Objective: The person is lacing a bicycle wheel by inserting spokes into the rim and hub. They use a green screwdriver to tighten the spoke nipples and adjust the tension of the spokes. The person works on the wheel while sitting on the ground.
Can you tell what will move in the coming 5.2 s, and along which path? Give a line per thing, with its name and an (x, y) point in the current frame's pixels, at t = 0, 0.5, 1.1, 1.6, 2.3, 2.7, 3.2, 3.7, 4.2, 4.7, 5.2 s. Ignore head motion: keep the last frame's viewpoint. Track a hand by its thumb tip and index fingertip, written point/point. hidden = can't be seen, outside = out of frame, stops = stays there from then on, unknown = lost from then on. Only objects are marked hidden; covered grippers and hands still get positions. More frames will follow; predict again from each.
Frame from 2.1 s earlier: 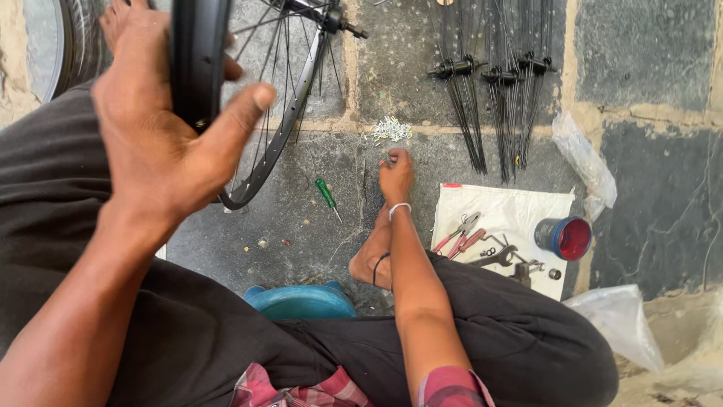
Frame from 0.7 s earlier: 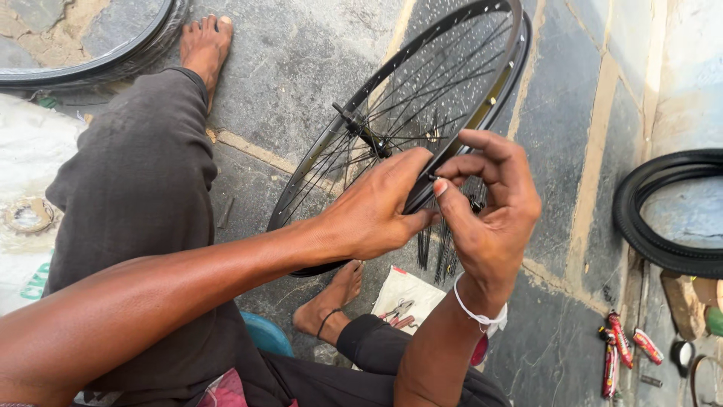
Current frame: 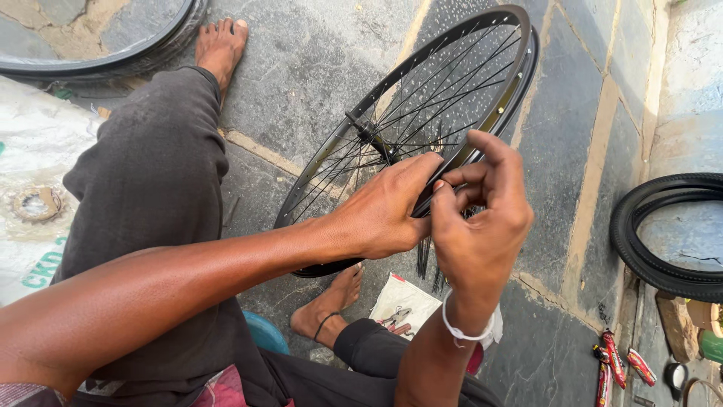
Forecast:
black spoked bicycle wheel: (395, 138) (420, 130) (435, 149) (441, 154) (440, 159) (443, 164) (442, 170) (422, 147) (401, 136) (388, 138) (385, 137)
green screwdriver: hidden hidden hidden hidden hidden hidden (320, 233) (517, 163) (537, 205) (513, 207) (499, 203)
silver spoke nipple: (435, 185) hidden hidden hidden hidden hidden hidden hidden (470, 182) (458, 178) (458, 179)
left hand: (437, 218)/(436, 182) (434, 163)/(434, 137) (406, 148)/(415, 115) (393, 128)/(401, 104) (392, 141)/(396, 114) (405, 142)/(410, 115) (447, 165)/(436, 166) (470, 205)/(445, 179) (483, 187)/(453, 187) (483, 187)/(450, 188) (486, 187)/(450, 193)
right hand: (446, 182)/(474, 133) (452, 168)/(452, 158) (390, 155)/(377, 129) (390, 146)/(370, 121) (394, 145)/(364, 126) (404, 147)/(381, 133) (315, 235)/(330, 234) (529, 150)/(561, 144) (525, 206)/(612, 205) (505, 206)/(564, 206) (494, 203)/(552, 194)

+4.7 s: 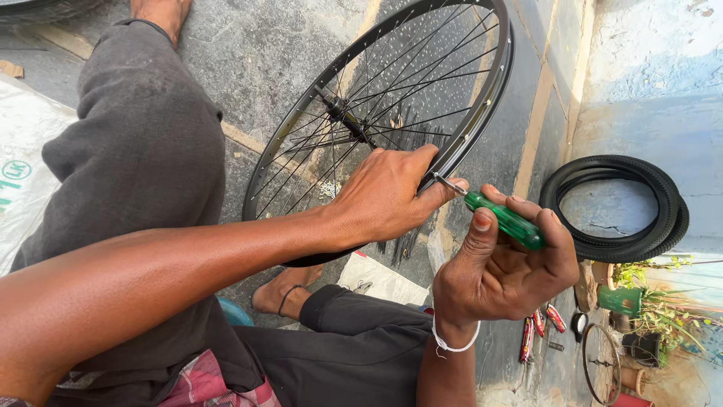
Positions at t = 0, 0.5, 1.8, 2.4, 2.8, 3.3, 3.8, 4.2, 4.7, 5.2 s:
black spoked bicycle wheel: (371, 127) (367, 125) (363, 123) (362, 121) (363, 124) (370, 123) (367, 121) (383, 128) (424, 157) (437, 151)
green screwdriver: (491, 211) (478, 208) (481, 212) (481, 213) (488, 219) (490, 218) (487, 221) (536, 179) (294, 228) (294, 226)
left hand: (461, 187)/(425, 183) (463, 188)/(424, 188) (463, 189)/(424, 191) (462, 188)/(422, 189) (465, 192)/(423, 190) (468, 189)/(428, 187) (462, 192)/(422, 189) (471, 131)/(449, 118) (447, 98)/(426, 124) (417, 148)/(436, 114)
right hand: (488, 211)/(540, 217) (479, 208)/(536, 208) (479, 204)/(557, 182) (478, 208)/(566, 180) (485, 199)/(587, 195) (486, 208)/(585, 200) (479, 214)/(563, 208) (540, 170)/(561, 172) (290, 218)/(299, 221) (318, 127)/(328, 123)

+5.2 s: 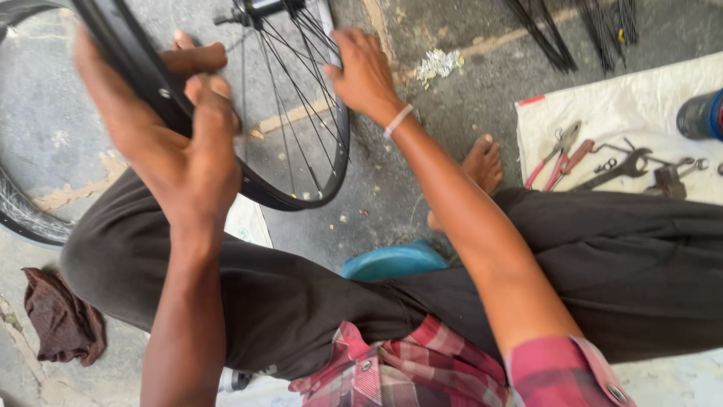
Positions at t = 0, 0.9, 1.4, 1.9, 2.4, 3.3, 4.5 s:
black spoked bicycle wheel: (254, 40) (269, 32) (257, 26) (262, 29) (229, 42) (199, 29) (165, 50)
left hand: (209, 90)/(144, 49) (258, 102)/(217, 61) (262, 89)/(223, 58) (259, 96)/(225, 39) (275, 100)/(210, 68) (292, 123)/(249, 77) (230, 94)/(250, 119)
right hand: (329, 62)/(336, 45) (295, 65)/(295, 26) (313, 79)/(324, 59) (320, 39)/(301, 36) (465, 17)/(469, 21) (424, 56)/(425, 68) (241, 4)/outside

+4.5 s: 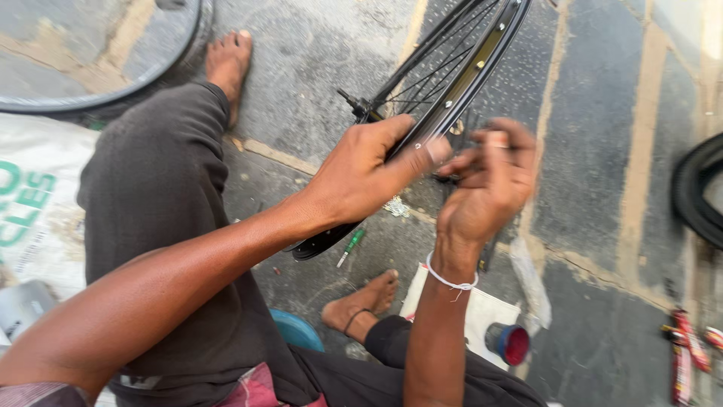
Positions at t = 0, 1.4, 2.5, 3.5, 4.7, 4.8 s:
black spoked bicycle wheel: (412, 107) (454, 152) (414, 132) (409, 121) (432, 131) (433, 135)
left hand: (432, 158)/(405, 170) (419, 142)/(418, 111) (313, 98)/(314, 84) (318, 100)/(326, 92) (379, 107)/(381, 89) (380, 108)/(381, 91)
right hand: (476, 134)/(482, 118) (409, 144)/(373, 145) (429, 166)/(444, 159) (483, 141)/(492, 129) (375, 125)/(364, 118) (383, 136)/(384, 116)

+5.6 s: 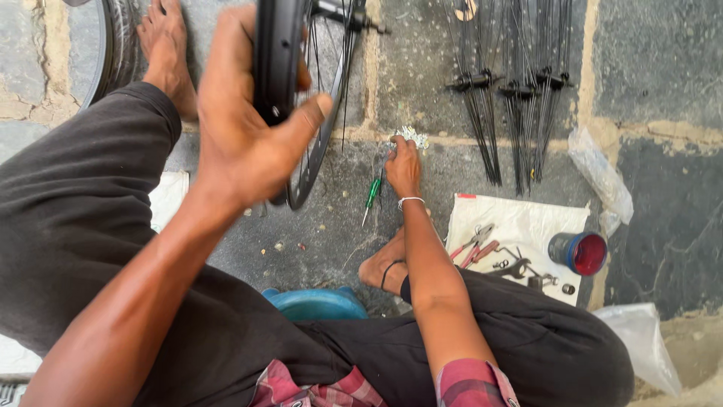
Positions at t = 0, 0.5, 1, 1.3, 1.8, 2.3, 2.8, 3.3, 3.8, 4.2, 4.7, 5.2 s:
black spoked bicycle wheel: (311, 34) (319, 36) (292, 52) (266, 67) (275, 59) (274, 58) (280, 57) (277, 53) (269, 44) (328, 53) (339, 56) (343, 62)
silver spoke nipple: hidden hidden (422, 14) (332, 85) (330, 96) (337, 95) (344, 93) (336, 94) hidden hidden hidden hidden
left hand: (325, 98)/(289, 42) (383, 135)/(335, 75) (389, 135)/(355, 75) (380, 141)/(339, 79) (382, 127)/(346, 88) (372, 128)/(341, 89) (380, 132)/(344, 94) (364, 129)/(340, 85) (245, 84)/(226, 17) (186, 86)/(189, 18) (191, 84)/(203, 20) (204, 91)/(215, 34)
right hand: (392, 154)/(394, 142) (386, 141)/(398, 140) (435, 2)/outside (345, 78)/outside (347, 91)/(335, 46) (341, 89)/(342, 78) (347, 103)/(350, 85) (340, 108)/(344, 84) (282, 80)/(252, 76) (219, 94)/(189, 95) (222, 101)/(183, 72) (226, 92)/(194, 89)

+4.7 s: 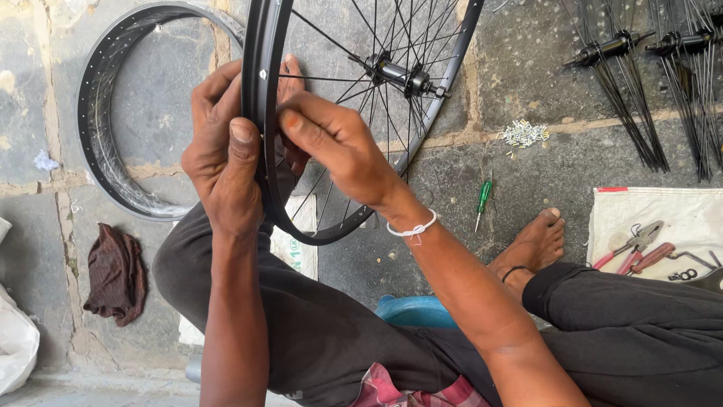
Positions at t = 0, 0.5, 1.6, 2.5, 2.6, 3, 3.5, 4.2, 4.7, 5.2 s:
black spoked bicycle wheel: (367, 79) (370, 83) (361, 69) (366, 69) (363, 71) (363, 76) (363, 72) (339, 85) (345, 77) (296, 110)
left hand: (247, 133)/(259, 86) (254, 136)/(266, 93) (360, 105)/(313, 45) (379, 129)/(338, 72) (375, 127)/(336, 75) (365, 127)/(329, 76) (366, 131)/(344, 76) (362, 159)/(327, 112) (384, 159)/(357, 111) (369, 165)/(335, 109)
right hand: (283, 138)/(262, 123) (283, 131)/(267, 134) (395, 116)/(396, 121) (407, 106)/(418, 100) (406, 110)/(419, 97) (407, 114)/(415, 101) (397, 118)/(403, 103) (521, 142)/(525, 139) (514, 163)/(523, 162) (457, 28)/(444, 20)

